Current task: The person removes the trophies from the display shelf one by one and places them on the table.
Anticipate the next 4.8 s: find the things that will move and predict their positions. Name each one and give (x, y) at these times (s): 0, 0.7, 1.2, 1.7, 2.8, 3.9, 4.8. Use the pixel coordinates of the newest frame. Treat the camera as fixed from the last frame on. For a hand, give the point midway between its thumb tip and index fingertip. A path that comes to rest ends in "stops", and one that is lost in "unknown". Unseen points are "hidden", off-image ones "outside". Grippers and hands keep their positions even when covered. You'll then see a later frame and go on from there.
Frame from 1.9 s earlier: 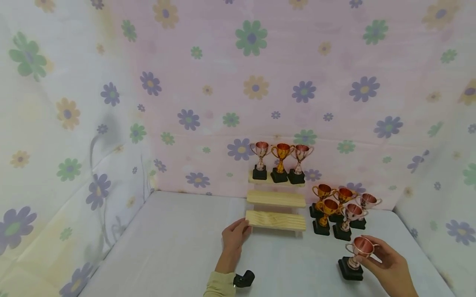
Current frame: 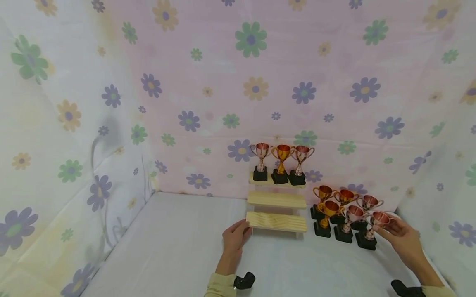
rose-bronze trophy cup: (261, 161) (261, 161) (261, 161) (261, 161) (238, 170) (236, 192) (237, 191)
left hand: (243, 221) (239, 217) (240, 171) (253, 148) (232, 159) (232, 183) (231, 168)
right hand: (369, 221) (340, 268) (292, 239) (300, 227) stops

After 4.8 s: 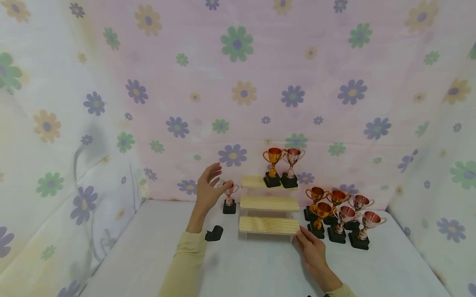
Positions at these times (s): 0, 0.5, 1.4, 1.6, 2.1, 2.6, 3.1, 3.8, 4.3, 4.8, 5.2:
gold trophy cup: (273, 167) (273, 167) (270, 167) (261, 165) (236, 174) (201, 193) (207, 200) (211, 200) stops
left hand: (222, 173) (263, 157) (266, 153) (256, 153) (229, 166) (195, 184) (200, 190) (205, 190) (205, 189) (202, 195) (192, 188)

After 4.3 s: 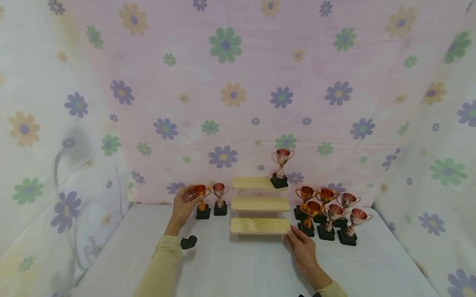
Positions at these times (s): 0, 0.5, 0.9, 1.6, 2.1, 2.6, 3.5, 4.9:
rose-bronze trophy cup: (281, 167) (281, 167) (281, 167) (281, 167) (281, 167) (281, 168) (238, 178) hidden
left hand: (195, 191) (193, 197) (181, 190) (254, 164) (273, 161) (281, 153) (230, 167) unknown

